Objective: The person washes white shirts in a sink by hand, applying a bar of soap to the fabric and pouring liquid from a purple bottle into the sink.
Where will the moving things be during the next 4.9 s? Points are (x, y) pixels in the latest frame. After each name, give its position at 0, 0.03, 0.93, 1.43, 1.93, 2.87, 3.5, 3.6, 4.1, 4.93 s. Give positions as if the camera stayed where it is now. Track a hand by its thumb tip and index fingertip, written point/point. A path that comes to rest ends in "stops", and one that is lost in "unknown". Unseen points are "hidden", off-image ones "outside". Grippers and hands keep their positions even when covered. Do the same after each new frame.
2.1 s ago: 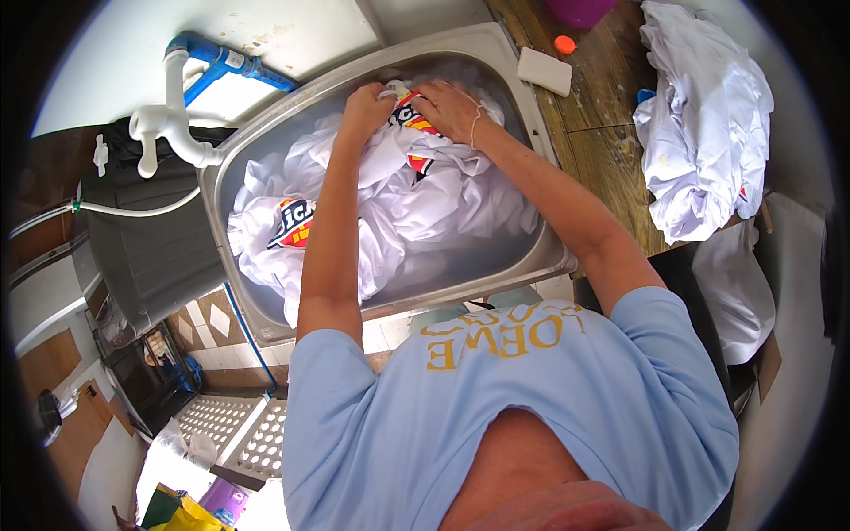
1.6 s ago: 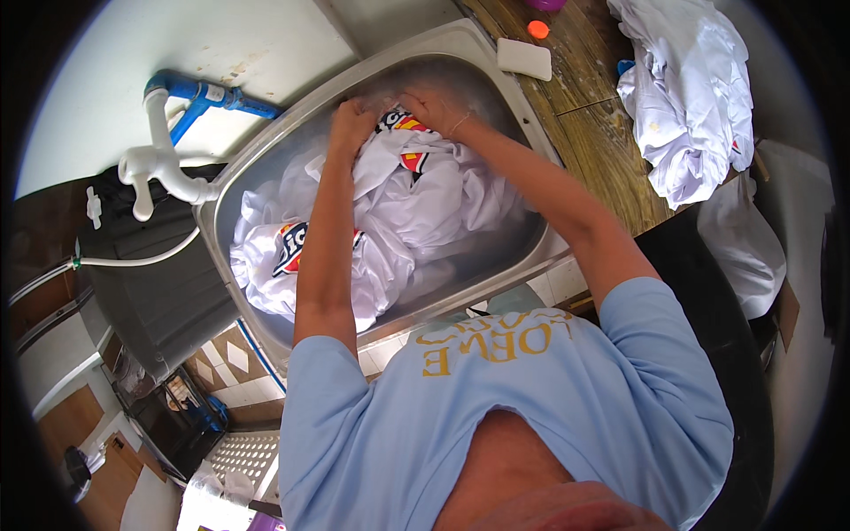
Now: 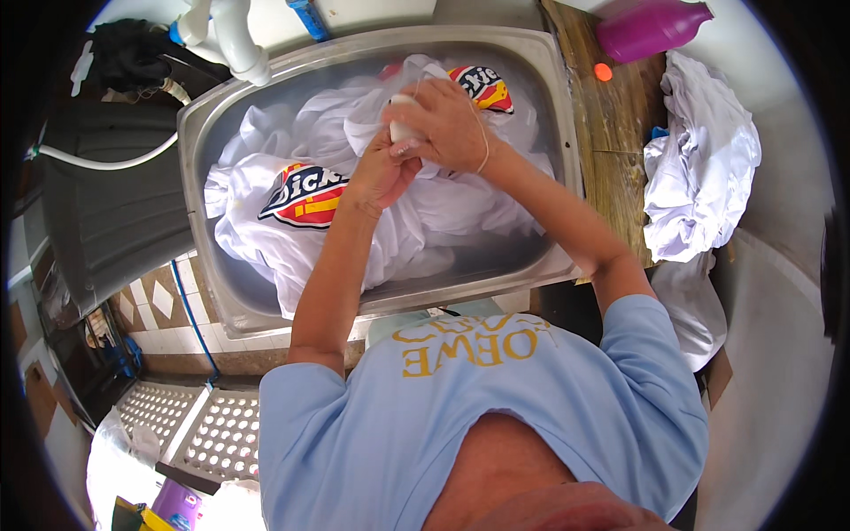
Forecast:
white shirt with colorful logo: (445, 146) (446, 147) (462, 144) (467, 140) (449, 139) (458, 137) (461, 136) (465, 137) (435, 145) (440, 140)
white bar of soap: (402, 117) (404, 109) (454, 61) (573, 85) (589, 97) stops
small pale sticker tag: hidden hidden (430, 98) (428, 99) (396, 78) (560, 15) (562, 18) (562, 18) (562, 18) hidden
left hand: (417, 141)/(423, 114) (418, 140)/(424, 113) (414, 144)/(423, 102) (416, 138)/(421, 99) (379, 105)/(381, 72) (386, 120)/(399, 96) (388, 118)/(400, 94) (393, 112)/(408, 88) (373, 88)/(382, 65) (555, 176)/(526, 170)
right hand: (395, 128)/(392, 100) (397, 126)/(394, 98) (432, 67)/(440, 51) (556, 83)/(574, 55) (431, 43)/(421, 73) (556, 27)/(555, 20) (572, 11)/(564, 1) (573, 14)/outside (433, 77)/(441, 93) (500, 73)/(494, 91)

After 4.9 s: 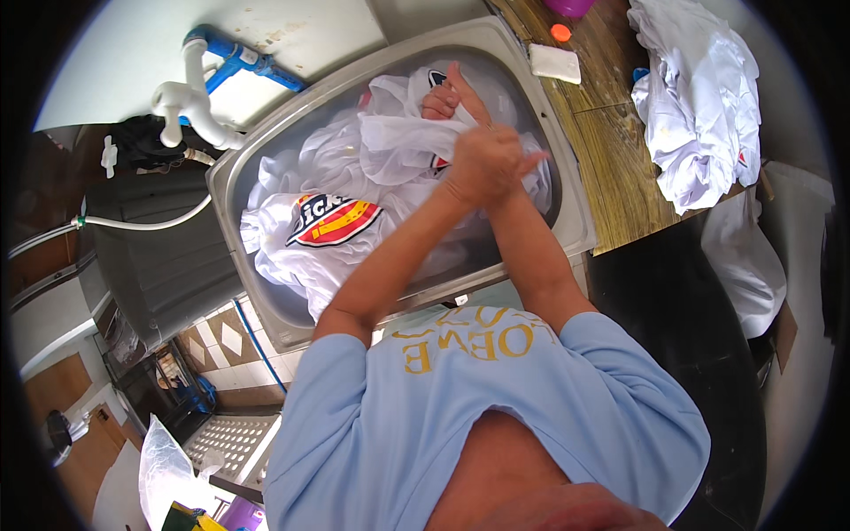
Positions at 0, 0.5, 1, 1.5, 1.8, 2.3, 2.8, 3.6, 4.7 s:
white shirt with colorful logo: (418, 146) (421, 167) (404, 148) (437, 146) (443, 156) (402, 145) (413, 149) (419, 158) (430, 161)
left hand: (534, 148)/(505, 151) (460, 82)/(458, 92) (481, 89)/(468, 97) (407, 90)/(394, 94) (399, 105)/(393, 99) (487, 94)/(479, 98) (464, 79)/(453, 86) (384, 96)/(370, 111) (411, 105)/(399, 117)
right hand: (453, 70)/(455, 88) (447, 74)/(434, 75) (444, 79)/(434, 79) (449, 77)/(465, 73) (458, 93)/(464, 87) (448, 76)/(438, 68) (449, 73)/(428, 80) (451, 52)/(442, 73) (432, 64)/(424, 79)

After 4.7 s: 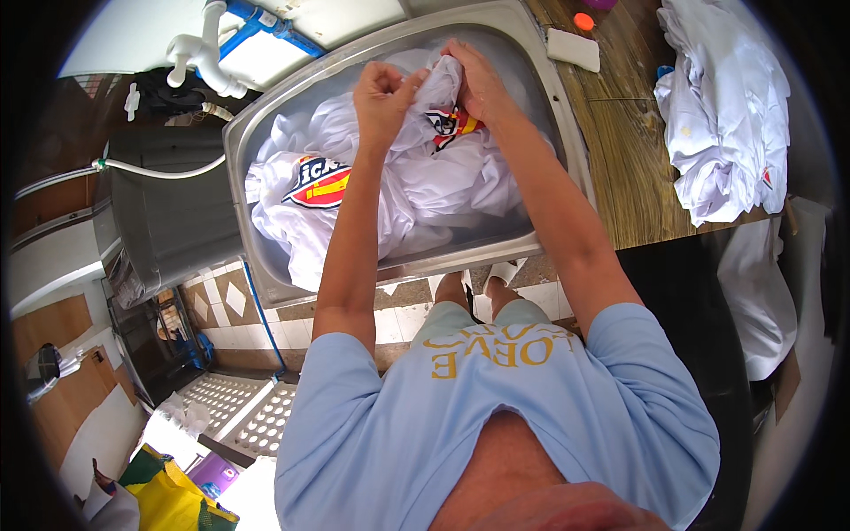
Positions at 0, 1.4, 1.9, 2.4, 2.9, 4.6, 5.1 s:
left hand: (424, 77)/(411, 87) (267, 324)/(266, 322) (346, 383)/(344, 392) (399, 120)/(401, 89) (390, 83)/(393, 72) (429, 32)/(441, 59) (472, 50)/(459, 62)
right hand: (451, 41)/(443, 54) (461, 72)/(455, 61) (454, 67)/(451, 68) (420, 58)/(422, 62) (473, 51)/(471, 46) (460, 52)/(447, 72) (485, 51)/(471, 62)

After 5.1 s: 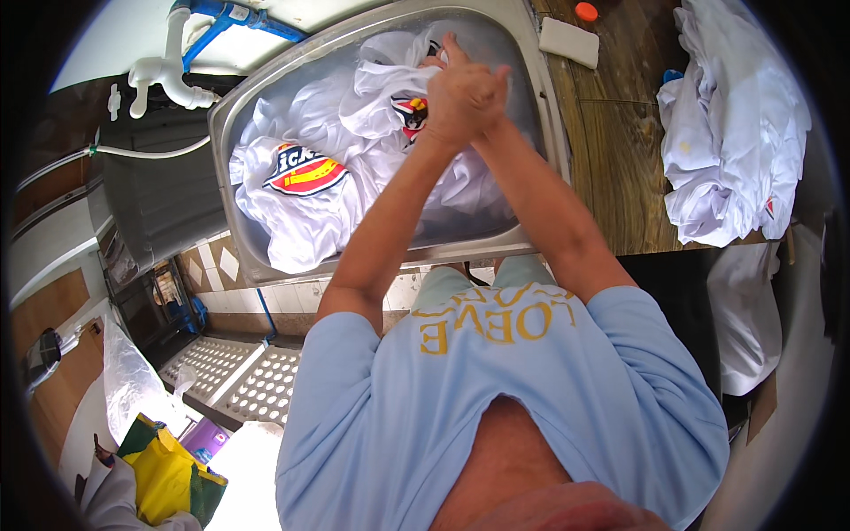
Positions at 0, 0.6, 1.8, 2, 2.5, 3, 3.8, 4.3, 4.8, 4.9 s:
white shirt with colorful logo: (405, 117) (415, 123) (416, 126) (418, 128) (417, 128) (408, 129) (408, 127) (421, 107) (411, 124) (415, 121)
left hand: (450, 38)/(437, 50) (345, 68)/(351, 56) (332, 68)/(348, 68) (336, 88)/(343, 78) (328, 94)/(340, 79) (317, 94)/(323, 77) (327, 93)/(324, 76) (428, 149)/(431, 116) (339, 96)/(345, 82) (342, 90)/(350, 77)
right hand: (465, 39)/(447, 52) (446, 21)/(435, 34) (465, 16)/(472, 52) (465, 28)/(475, 46) (452, 58)/(474, 51) (434, 48)/(443, 37) (430, 36)/(433, 33) (429, 25)/(437, 30) (426, 20)/(434, 27) (433, 17)/(439, 24)

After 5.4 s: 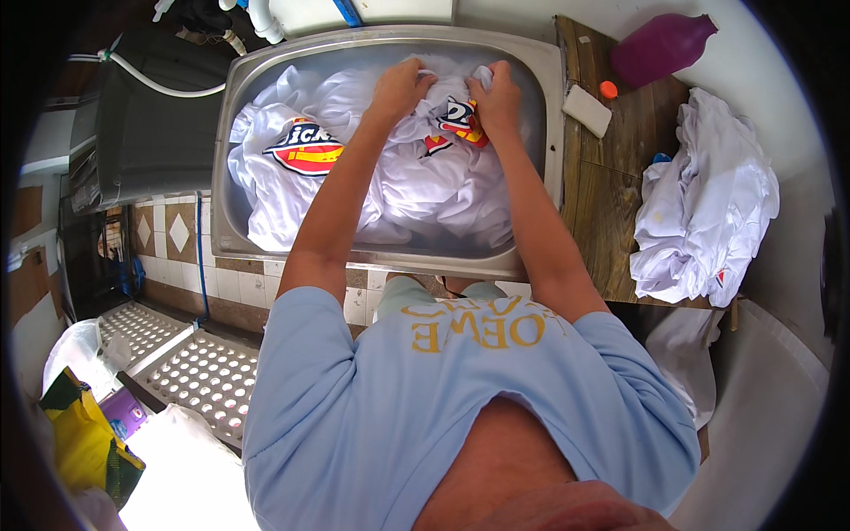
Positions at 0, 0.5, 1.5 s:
left hand: (436, 77)/(424, 70) (414, 33)/(441, 52) (394, 157)/(365, 163)
right hand: (468, 79)/(489, 72) (481, 61)/(475, 65) (490, 136)/(501, 141)

